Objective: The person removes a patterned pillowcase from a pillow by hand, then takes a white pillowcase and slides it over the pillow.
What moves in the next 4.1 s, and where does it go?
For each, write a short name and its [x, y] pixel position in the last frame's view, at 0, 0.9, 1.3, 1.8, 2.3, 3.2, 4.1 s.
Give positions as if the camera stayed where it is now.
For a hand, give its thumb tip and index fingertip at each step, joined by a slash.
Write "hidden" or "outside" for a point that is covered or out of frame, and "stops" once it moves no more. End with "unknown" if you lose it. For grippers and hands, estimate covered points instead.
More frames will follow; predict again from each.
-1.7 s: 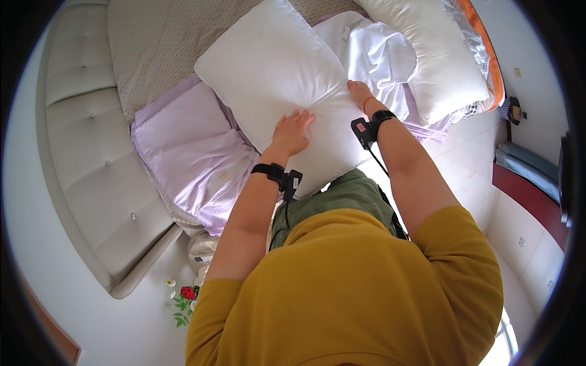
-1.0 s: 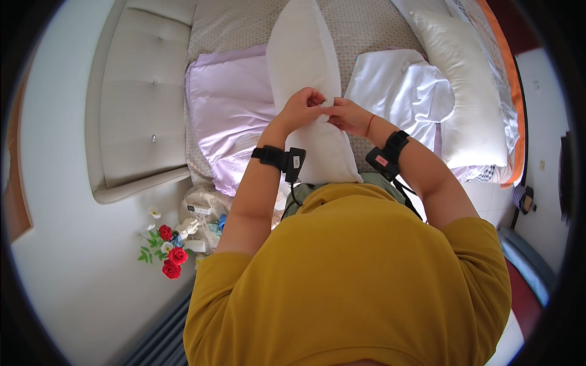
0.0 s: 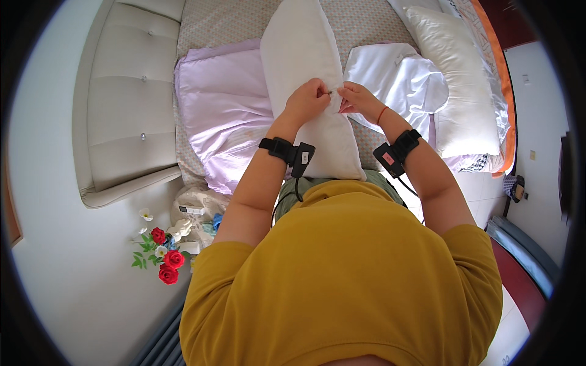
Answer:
white satin pillowcase: [307, 81] [312, 82] [332, 96] [332, 98] [337, 93] [377, 109] [365, 96]
cream pillow: [307, 81] [312, 82] [332, 99] [334, 110] [340, 101] [354, 107] [354, 100]
left hand: [325, 98]/[323, 97] [342, 92]/[342, 86] [299, 109]/[294, 108] [296, 123]/[290, 124] [324, 153]/[316, 150] [325, 112]/[319, 94] [315, 127]/[300, 111]
right hand: [339, 89]/[338, 97] [351, 93]/[353, 100] [380, 99]/[379, 101] [357, 104]/[361, 82] [358, 78]/[365, 74] [365, 137]/[365, 124] [321, 115]/[318, 108]

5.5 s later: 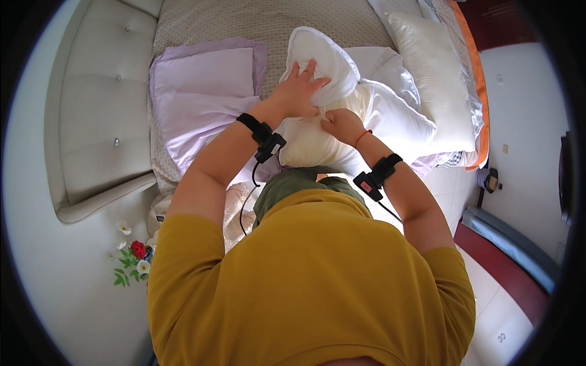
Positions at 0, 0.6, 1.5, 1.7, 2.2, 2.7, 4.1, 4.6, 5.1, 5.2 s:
white satin pillowcase: [371, 105] [390, 115] [379, 133] [380, 140] [359, 138] [361, 111] [361, 124] [349, 134] [396, 147] [407, 150]
cream pillow: [320, 133] [342, 119] [302, 104] [295, 108] [288, 105] [282, 92] [284, 87] [270, 87] [342, 97] [360, 83]
left hand: [311, 105]/[325, 79] [296, 74]/[299, 62] [270, 109]/[267, 99] [320, 102]/[313, 90] [275, 75]/[267, 64] [258, 120]/[267, 127] [332, 86]/[327, 74] [326, 120]/[311, 123] [318, 63]/[299, 73] [333, 39]/[315, 48]
right hand: [323, 123]/[331, 126] [374, 151]/[380, 161] [342, 91]/[352, 92] [347, 105]/[352, 107] [388, 107]/[389, 103] [310, 139]/[307, 132] [349, 133]/[365, 124] [338, 113]/[354, 102] [428, 155]/[429, 151] [436, 151]/[438, 144]

